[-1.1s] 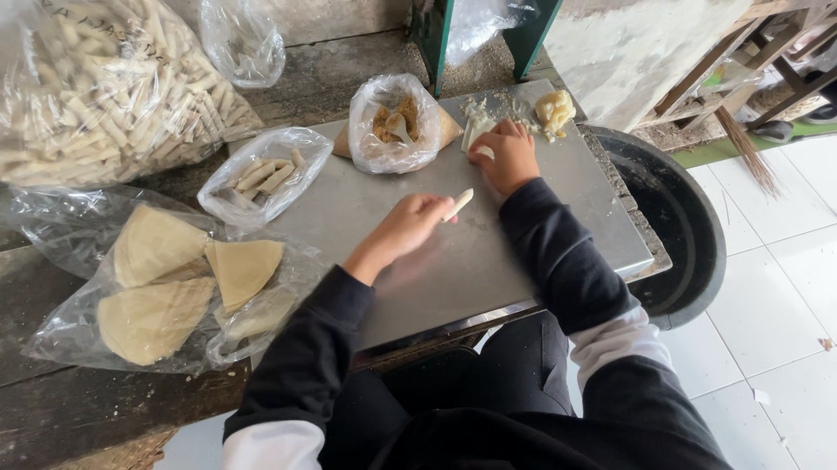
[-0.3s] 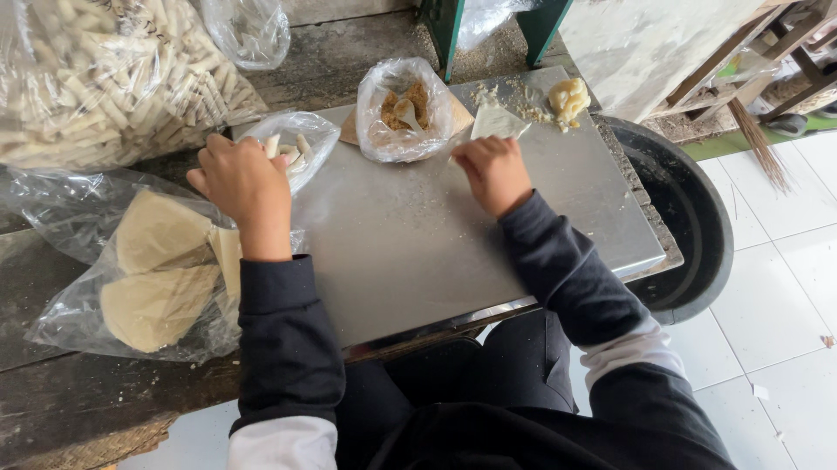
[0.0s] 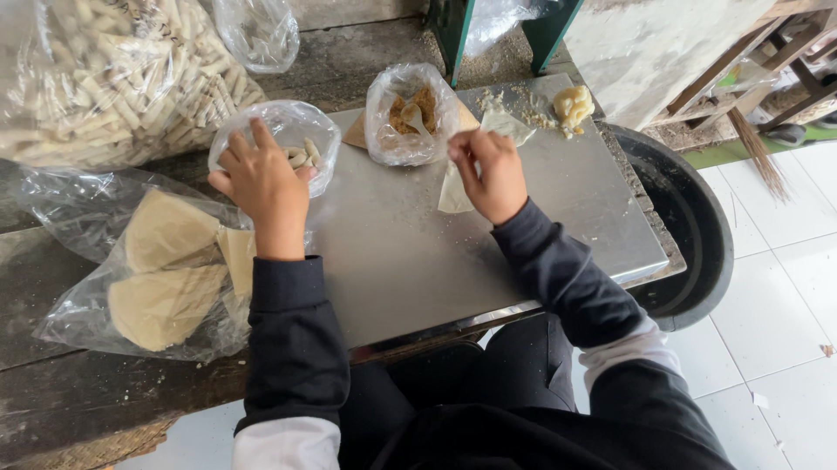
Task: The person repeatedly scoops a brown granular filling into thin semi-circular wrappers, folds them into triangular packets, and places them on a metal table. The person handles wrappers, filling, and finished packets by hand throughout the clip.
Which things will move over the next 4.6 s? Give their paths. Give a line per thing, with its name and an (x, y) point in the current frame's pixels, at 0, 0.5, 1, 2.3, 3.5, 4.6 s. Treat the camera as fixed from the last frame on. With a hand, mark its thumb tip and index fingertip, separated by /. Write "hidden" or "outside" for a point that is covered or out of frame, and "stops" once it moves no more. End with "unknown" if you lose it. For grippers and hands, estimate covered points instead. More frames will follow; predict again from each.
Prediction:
small pale spoon: (415, 120) (418, 121) (411, 112) (430, 113) (479, 185) (450, 134)
left hand: (306, 166)/(255, 124) (405, 172)/(412, 168) (447, 201)/(426, 191) (437, 204)/(434, 193) (435, 203)/(431, 192) (440, 193)/(434, 190)
right hand: (451, 148)/(459, 150) (423, 144)/(432, 131) (432, 121)/(437, 117) (450, 96)/(445, 98) (518, 173)/(506, 173) (482, 167)/(474, 153)

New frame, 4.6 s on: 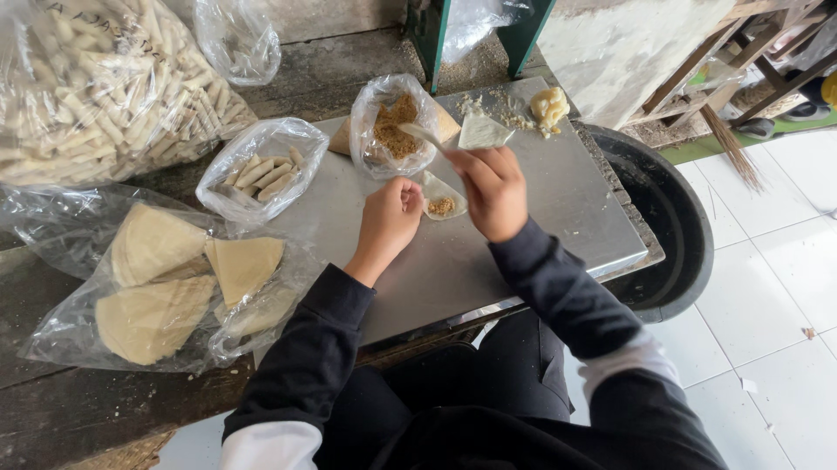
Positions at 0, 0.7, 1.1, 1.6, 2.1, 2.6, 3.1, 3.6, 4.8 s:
thin pale pastry wrapper: (442, 200) (443, 199) (442, 197) (434, 192) (433, 195) (432, 189) (433, 192) (429, 187) (423, 192)
small pale spoon: (426, 137) (395, 138) stops
left hand: (422, 194)/(417, 192) (435, 207)/(429, 206) (436, 221)/(434, 210) (432, 206)/(428, 211) (431, 202)/(425, 202) (431, 197)/(422, 200) (431, 202)/(423, 198) (426, 191)/(419, 189) (418, 184)/(411, 174)
right hand: (459, 167)/(450, 154) (465, 207)/(472, 200) (461, 203)/(465, 189) (440, 219)/(437, 206) (439, 201)/(444, 192) (438, 199)/(443, 194) (441, 201)/(446, 194) (441, 195)/(444, 185) (447, 200)/(431, 175)

